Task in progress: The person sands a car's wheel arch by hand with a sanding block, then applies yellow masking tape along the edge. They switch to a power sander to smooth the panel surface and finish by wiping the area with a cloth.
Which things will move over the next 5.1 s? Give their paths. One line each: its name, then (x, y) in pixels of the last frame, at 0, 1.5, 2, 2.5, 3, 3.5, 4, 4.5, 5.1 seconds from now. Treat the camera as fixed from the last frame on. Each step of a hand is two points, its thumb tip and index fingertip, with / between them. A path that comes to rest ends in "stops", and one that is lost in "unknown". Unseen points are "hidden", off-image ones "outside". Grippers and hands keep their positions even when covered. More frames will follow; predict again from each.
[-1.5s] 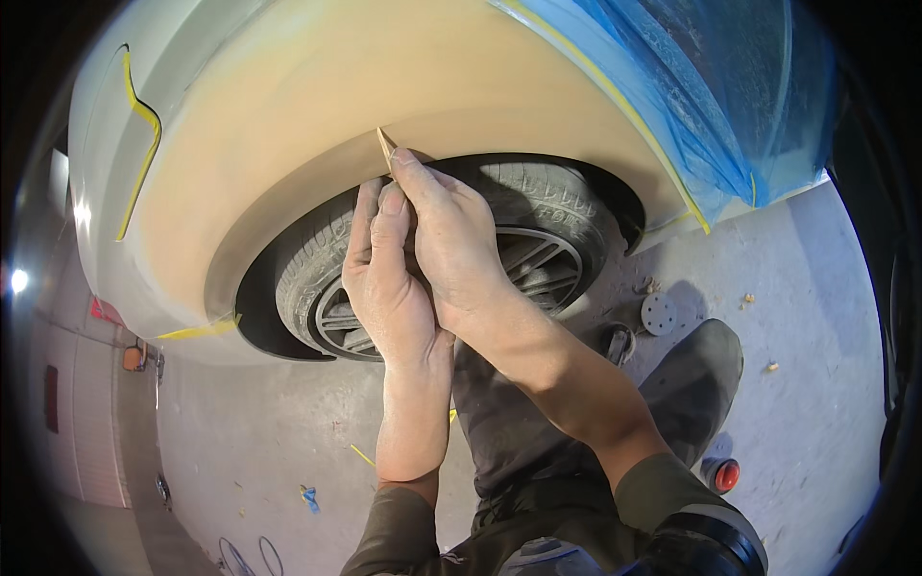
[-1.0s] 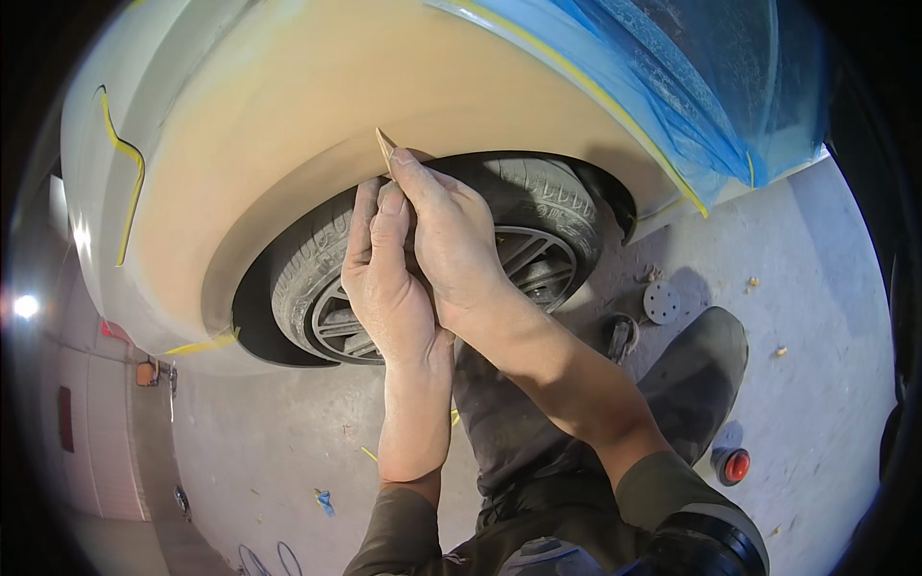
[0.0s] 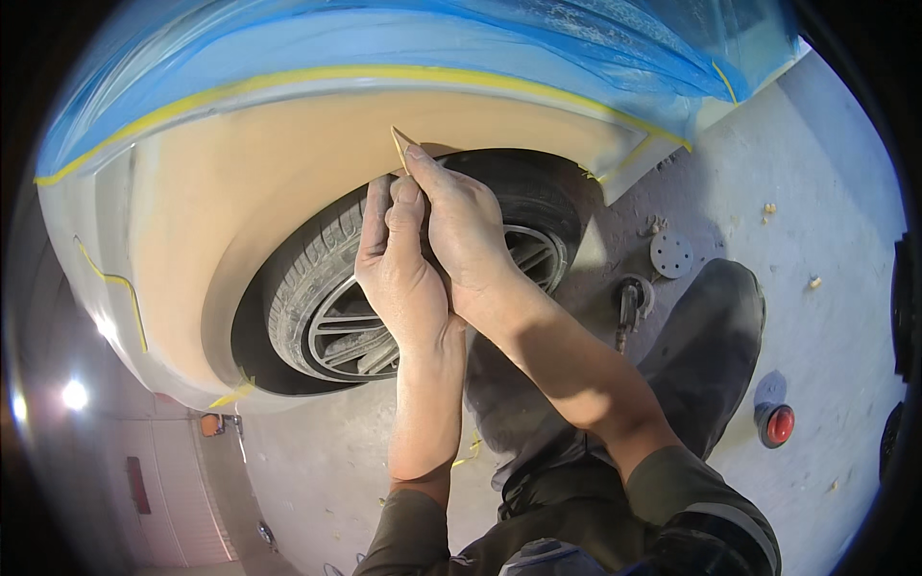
small thin tan scraper: (399, 145) (589, 167) (631, 223) (769, 313) (737, 503) outside outside outside hidden
left hand: (401, 195)/(413, 169) (592, 190)/(576, 170) (528, 258)/(532, 237) (531, 276)/(535, 265) (489, 397)/(492, 377) (626, 424)/(638, 409) (523, 563)/(535, 539) outside outside
right hand: (414, 148)/(392, 171) (592, 174)/(570, 176) (645, 245)/(631, 243) (771, 300)/(766, 313) (731, 514)/(727, 506) outside outside outside outside

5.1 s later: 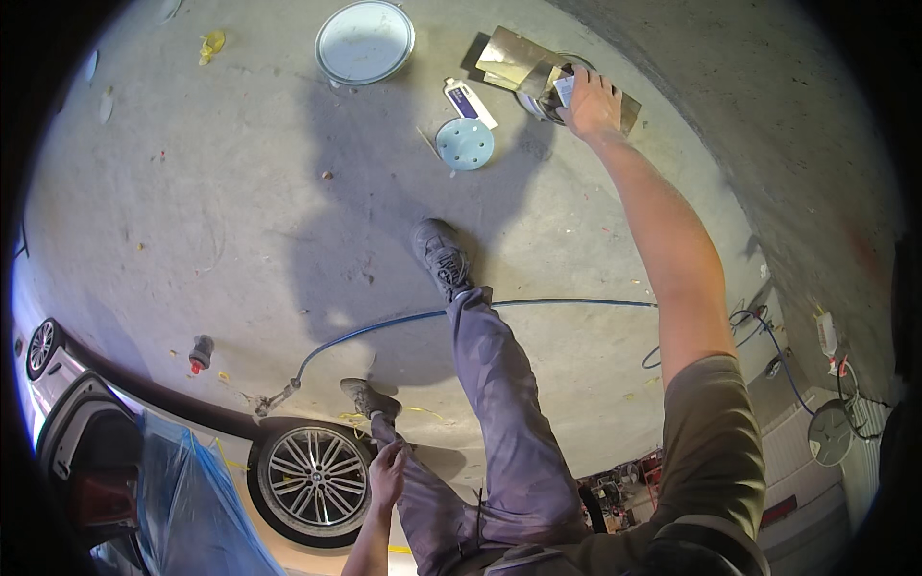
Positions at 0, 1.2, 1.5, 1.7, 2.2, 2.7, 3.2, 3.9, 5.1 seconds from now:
flat putty-stained spreader: (572, 92) (305, 544) (297, 573) (293, 573) (264, 543) (282, 530) (280, 534) stops
left hand: (403, 452)/(400, 443) (312, 496)/(323, 488) (293, 541)/(296, 535) (291, 545)/(295, 541) (269, 524)/(269, 522) (289, 518)/(290, 519) (293, 526)/(294, 524) (305, 535)/(301, 529) (300, 535)/(296, 530)
right hand: (563, 107)/(577, 72) (365, 523)/(343, 534) (308, 552)/(298, 540) (298, 551)/(293, 544) (268, 525)/(265, 518) (290, 516)/(289, 514) (289, 526)/(288, 526) (297, 532)/(296, 531) (293, 531)/(294, 531)

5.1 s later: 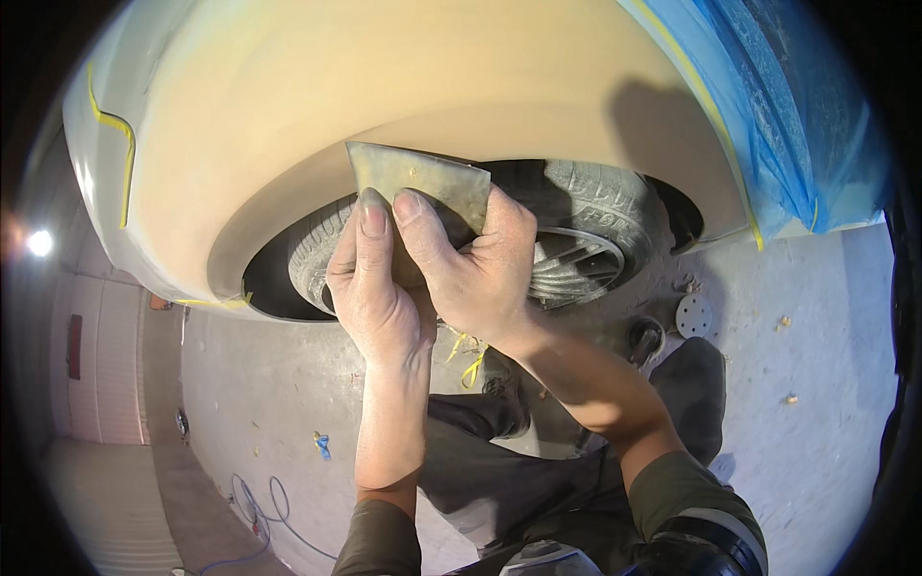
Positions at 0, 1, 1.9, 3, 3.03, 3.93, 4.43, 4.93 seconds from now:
flat putty-stained spreader: (418, 193) (517, 175) (618, 183) (681, 209) (682, 211) (688, 227) (641, 262) (536, 272)
left hand: (359, 212)/(397, 192) (458, 179)/(491, 185) (582, 181)/(595, 182) (675, 208)/(672, 200) (676, 209)/(672, 201) (685, 227)/(679, 213) (625, 267)/(622, 252) (498, 272)/(503, 261)
right hand: (403, 203)/(402, 181) (508, 183)/(497, 165) (615, 190)/(608, 175) (678, 215)/(665, 204) (679, 216)/(666, 206) (685, 231)/(670, 222) (646, 273)/(638, 258) (531, 282)/(523, 252)

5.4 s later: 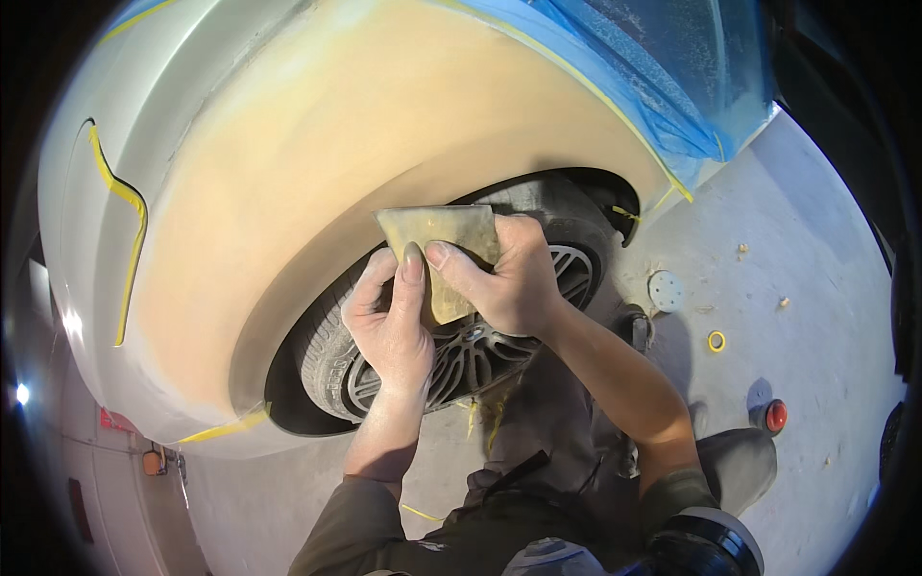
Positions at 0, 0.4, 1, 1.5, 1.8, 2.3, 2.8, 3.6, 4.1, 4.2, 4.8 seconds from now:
flat putty-stained spreader: (442, 249) (419, 245) (419, 234) (418, 235) (422, 232) (455, 212) (504, 191) (467, 206) (425, 221) (425, 219) (483, 194)
left hand: (404, 259)/(415, 249) (379, 253)/(395, 245) (378, 256)/(403, 238) (376, 257)/(402, 238) (378, 259)/(393, 226) (415, 232)/(435, 213) (473, 202)/(482, 187) (423, 231)/(438, 195) (385, 259)/(400, 212) (385, 256)/(401, 211) (446, 214)/(463, 187)
right hand: (432, 255)/(424, 240) (414, 250)/(403, 233) (415, 245)/(406, 230) (414, 246)/(406, 231) (419, 242)/(409, 227) (452, 221)/(436, 211) (504, 195)/(484, 187) (471, 218)/(459, 203) (430, 238)/(429, 227) (431, 236)/(430, 225) (478, 205)/(465, 194)

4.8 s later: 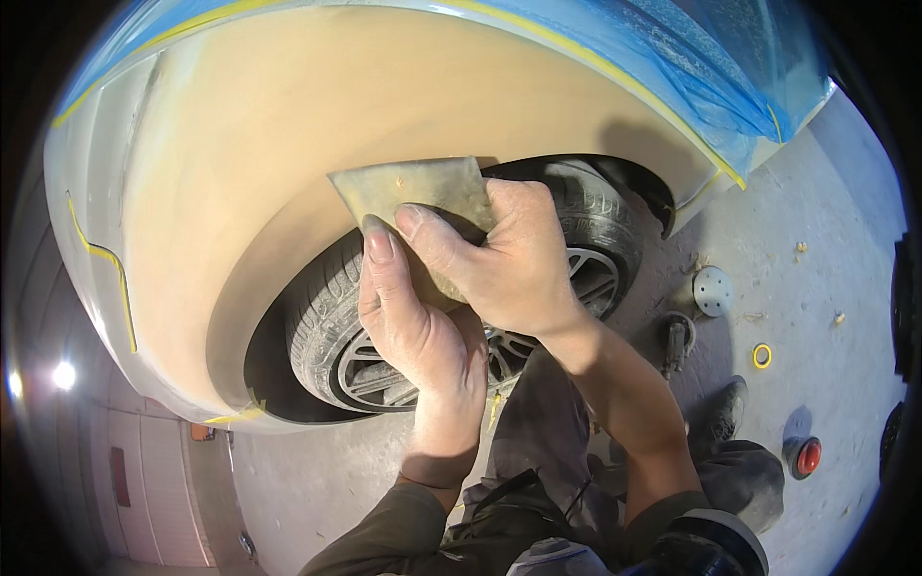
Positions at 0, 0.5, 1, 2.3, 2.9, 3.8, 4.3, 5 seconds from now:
flat putty-stained spreader: (416, 206) (465, 184) (500, 171) (578, 158) (614, 164) (653, 182) (661, 188) (545, 218)
left hand: (359, 242)/(396, 199) (416, 205)/(454, 186) (466, 185)/(489, 160) (583, 158)/(578, 148) (623, 167)/(619, 159) (658, 187)/(649, 178) (669, 196)/(660, 198) (542, 226)/(547, 212)
right hand: (408, 222)/(400, 206) (459, 192)/(450, 181) (506, 172)/(490, 167) (593, 161)/(573, 155) (628, 169)/(605, 165) (663, 198)/(644, 184) (669, 213)/(652, 195) (574, 235)/(560, 210)

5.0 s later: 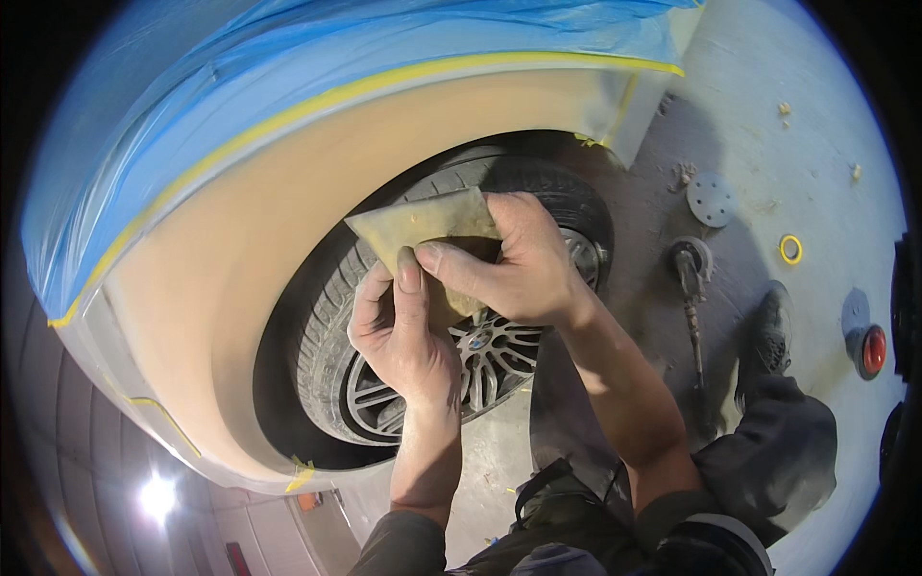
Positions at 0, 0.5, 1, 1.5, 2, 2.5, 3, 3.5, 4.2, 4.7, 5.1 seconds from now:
flat putty-stained spreader: (431, 238) (357, 254) (327, 268) (344, 244) (391, 199) (546, 142) (722, 217) (716, 213) stops
yellow masking tape roll: (789, 249) (789, 249) (789, 249) (789, 249) (789, 249) (789, 249) (789, 249) (784, 240) (441, 321) (129, 412) (105, 250)
left hand: (400, 263)/(405, 244) (312, 290)/(334, 265) (282, 305)/(313, 277) (297, 283)/(320, 245) (351, 223)/(368, 196) (520, 171)/(494, 149) (567, 307)/(565, 281) (581, 331)/(577, 312) (554, 295)/(545, 274) (309, 428)/(311, 428) (224, 443)/(231, 440)
right hand: (429, 258)/(419, 234) (346, 278)/(349, 257) (316, 296)/(323, 272) (331, 265)/(327, 244) (381, 212)/(381, 209) (544, 152)/(528, 147) (720, 213)/(726, 215) (785, 258)/(794, 244) (601, 305)/(567, 287) (492, 161)/(448, 159) outside

